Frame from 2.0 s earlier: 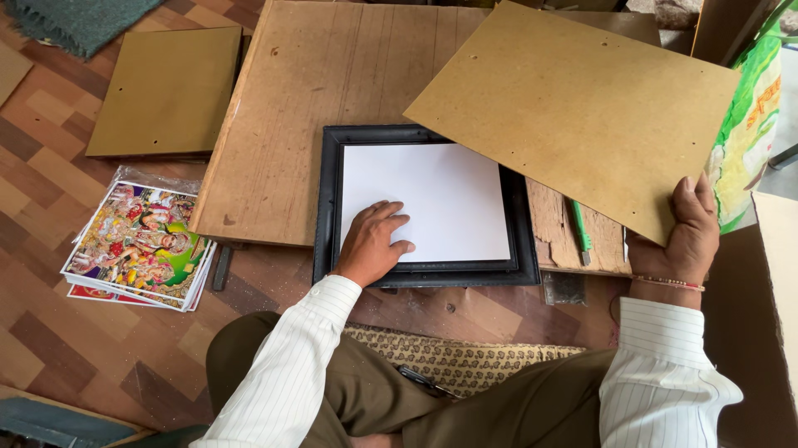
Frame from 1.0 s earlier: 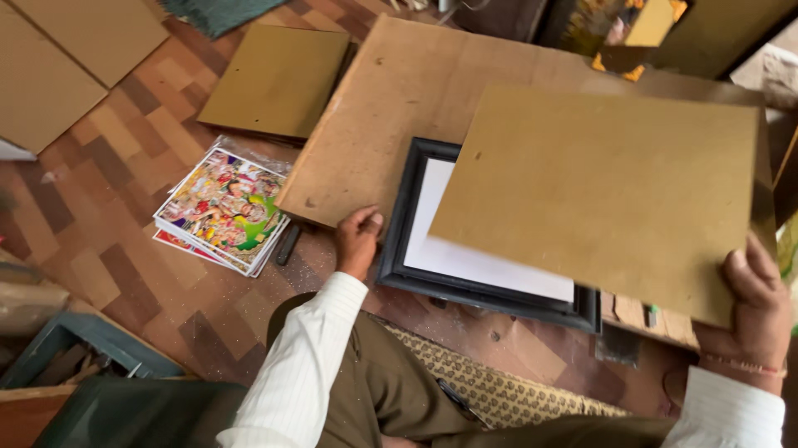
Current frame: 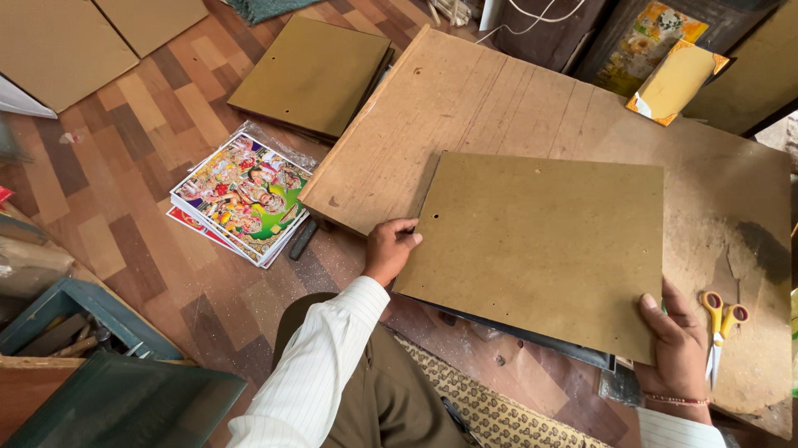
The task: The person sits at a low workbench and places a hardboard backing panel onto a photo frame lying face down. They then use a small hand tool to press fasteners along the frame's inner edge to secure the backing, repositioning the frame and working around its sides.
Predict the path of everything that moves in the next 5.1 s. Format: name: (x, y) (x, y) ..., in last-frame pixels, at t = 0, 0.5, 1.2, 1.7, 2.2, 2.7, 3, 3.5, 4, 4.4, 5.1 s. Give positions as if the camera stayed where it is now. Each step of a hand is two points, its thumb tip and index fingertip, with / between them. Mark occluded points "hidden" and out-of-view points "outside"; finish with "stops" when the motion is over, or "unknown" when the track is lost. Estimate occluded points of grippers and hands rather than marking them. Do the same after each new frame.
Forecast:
brown hardboard backing panel: (536, 249) (516, 251) (516, 256) hidden hidden hidden hidden hidden hidden (604, 294) (534, 292)
pink and gold photo frame with deity picture: hidden hidden hidden (655, 247) (648, 428) outside outside outside outside hidden hidden
left hand: (419, 235)/(416, 219) (420, 242)/(415, 220) (444, 231)/(426, 221) (466, 193)/(445, 173) (410, 335)/(404, 341) (375, 393)/(364, 392) (349, 356)/(339, 351) (341, 326)/(334, 319) (393, 373)/(389, 366) (457, 260)/(449, 237) (446, 256)/(429, 234)
right hand: (647, 300)/(649, 269) (603, 311)/(620, 300) (592, 288)/(621, 284) (756, 313)/(778, 287) outside outside outside outside outside (727, 372)/(735, 364) (623, 336)/(664, 317)

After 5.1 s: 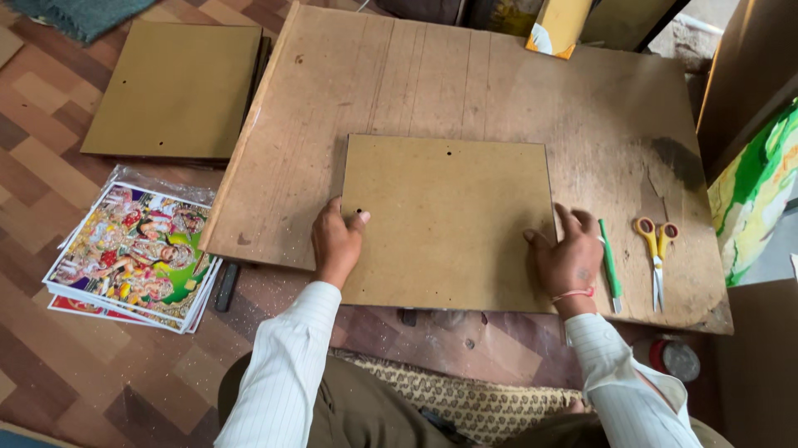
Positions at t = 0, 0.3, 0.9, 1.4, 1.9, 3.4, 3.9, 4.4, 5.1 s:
brown hardboard backing panel: (446, 221) (449, 217) (437, 206) (438, 199) stops
left hand: (365, 213)/(345, 198) (366, 209)/(349, 195) (410, 251)/(418, 231) (415, 252)/(424, 233) (419, 249)/(429, 230) (422, 242)/(429, 224) (427, 243)/(434, 222) (430, 247)/(433, 230) (430, 247)/(431, 237)
right hand: (529, 237)/(554, 211) (460, 306)/(455, 269) (454, 293)/(446, 259) (455, 303)/(450, 292) (447, 290)/(450, 280) (488, 292)/(485, 288) (473, 290)/(470, 277) (443, 259)/(444, 250) (447, 258)/(448, 250)

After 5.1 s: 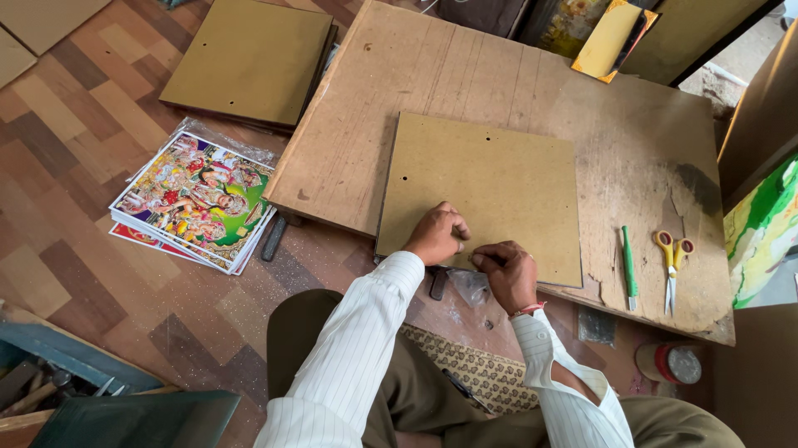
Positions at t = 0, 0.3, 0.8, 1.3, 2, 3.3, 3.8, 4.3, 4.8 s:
black-handled screwdriver: (463, 387) (463, 387) (463, 387) (463, 387) (522, 290) (496, 252) (496, 250) (504, 246) (507, 245)
right hand: (478, 259)/(479, 251) (473, 260)/(475, 253) (473, 254)/(474, 251) (486, 298)/(484, 289) (517, 299)/(538, 265) (503, 256)/(511, 234) (501, 255)/(510, 234) (499, 245)/(527, 219) (498, 246)/(524, 231)

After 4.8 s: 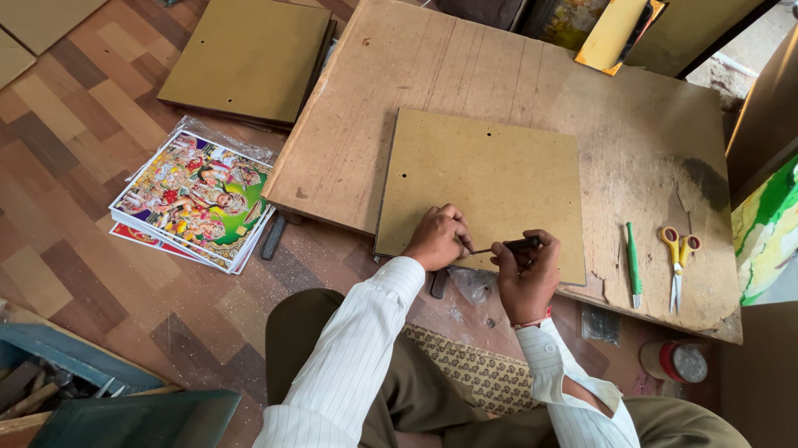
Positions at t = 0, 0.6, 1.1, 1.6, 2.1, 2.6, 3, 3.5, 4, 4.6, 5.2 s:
black-handled screwdriver: (509, 245) (508, 242) (508, 240) (508, 237) stops
right hand: (500, 245)/(526, 231) (497, 243)/(525, 219) (499, 239)/(519, 224) (490, 236)/(513, 222) (500, 239)/(515, 219) (494, 237)/(509, 216) (492, 233)/(516, 207) (492, 230)/(513, 212) (491, 227)/(508, 214) stops

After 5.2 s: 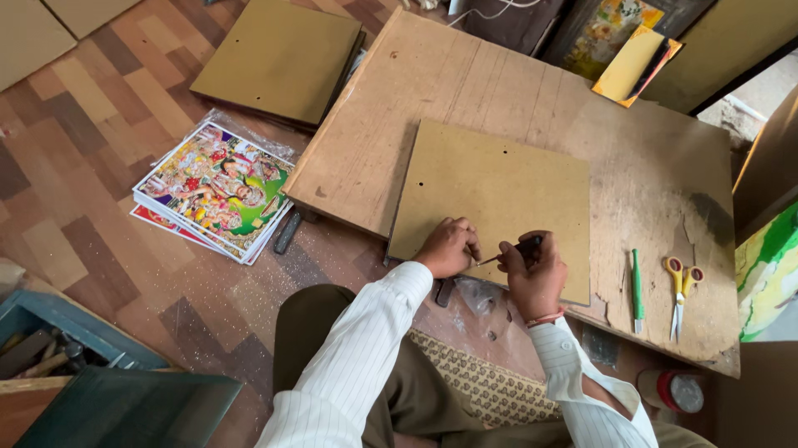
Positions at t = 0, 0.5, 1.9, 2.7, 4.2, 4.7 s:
right hand: (503, 247)/(520, 236) (504, 241)/(515, 232) (511, 248)/(518, 224) (510, 246)/(516, 241) (504, 245)/(513, 241) (500, 248)/(512, 212)

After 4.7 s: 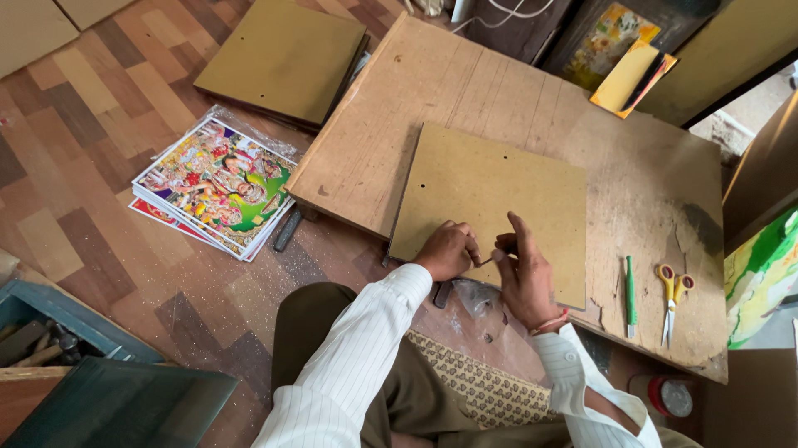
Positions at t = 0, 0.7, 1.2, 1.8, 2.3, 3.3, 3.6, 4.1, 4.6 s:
brown hardboard backing panel: (495, 210) (492, 210) (483, 207) (485, 210) (486, 210) (475, 209) stops
black-handled screwdriver: (504, 253) (548, 294) (442, 383) (451, 394) (451, 394) (451, 394) (451, 394) (451, 394) (495, 362)
left hand: (469, 258)/(478, 261) (472, 280)/(474, 263) (433, 265)/(447, 261) (424, 248)/(421, 240) (458, 266)/(457, 258) (508, 286)/(514, 286) (518, 289)/(518, 285) stops
right hand: (499, 252)/(512, 217) (538, 296)/(550, 269) (446, 374)/(449, 358) (481, 304)/(481, 299) (494, 311)/(491, 303) (530, 302)/(529, 291) (549, 299)/(549, 290) (553, 306)/(557, 300) (434, 393)/(436, 373)

